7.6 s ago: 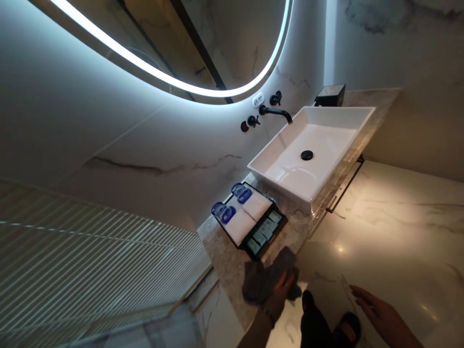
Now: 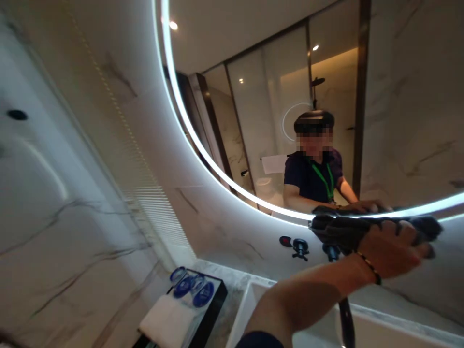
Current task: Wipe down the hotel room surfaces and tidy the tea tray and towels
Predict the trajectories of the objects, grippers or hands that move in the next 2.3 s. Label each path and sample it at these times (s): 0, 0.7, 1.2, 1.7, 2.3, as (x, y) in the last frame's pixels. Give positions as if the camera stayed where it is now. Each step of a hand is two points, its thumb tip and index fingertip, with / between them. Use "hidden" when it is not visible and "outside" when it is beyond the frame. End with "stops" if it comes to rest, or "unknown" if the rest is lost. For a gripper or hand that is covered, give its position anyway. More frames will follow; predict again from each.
dark grey cleaning cloth: (366, 232) (323, 284) outside outside outside
left hand: (420, 252)/(419, 243) (328, 283)/(335, 265) outside outside outside

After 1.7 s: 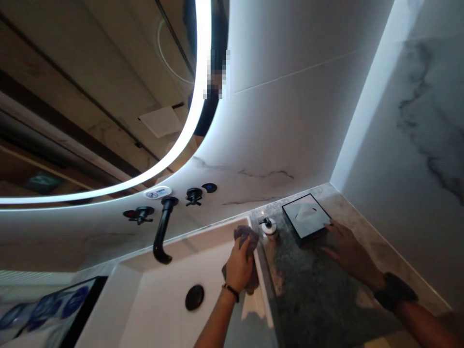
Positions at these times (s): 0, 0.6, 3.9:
dark grey cleaning cloth: (246, 251) (305, 231) (269, 217)
black tissue box with white top: (307, 219) (316, 217) (325, 215)
left hand: (246, 257)/(251, 240) (298, 225)/(294, 218) (277, 225)/(275, 223)
right hand: (324, 247)/(323, 228) (332, 228)/(324, 210) (348, 230)/(339, 212)

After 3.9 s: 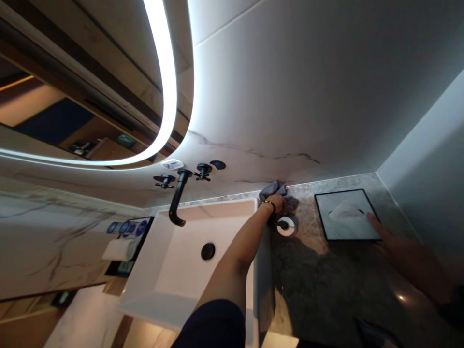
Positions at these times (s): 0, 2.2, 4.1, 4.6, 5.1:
dark grey cleaning cloth: (279, 199) outside outside outside outside
left hand: (286, 210)/(286, 207) outside outside outside outside
right hand: (372, 242)/(369, 218) (308, 271)/(309, 249) (269, 319)/(264, 313) (270, 313)/(264, 315) (269, 318)/(264, 319)

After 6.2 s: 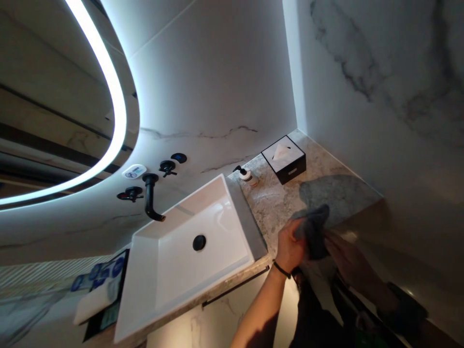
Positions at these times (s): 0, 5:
white hand towel: (102, 299) (48, 343)
left hand: (300, 238)/(308, 220) (74, 325)/(85, 314)

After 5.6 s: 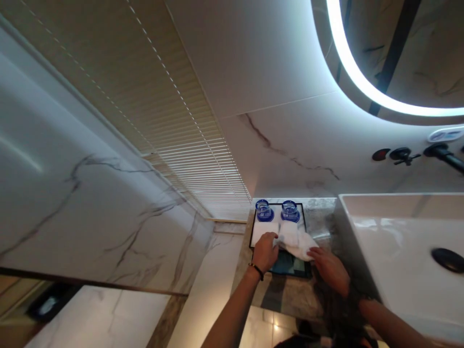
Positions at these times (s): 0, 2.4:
white hand towel: (294, 243) (298, 151)
left hand: (275, 247)/(280, 239) (240, 117)/(238, 119)

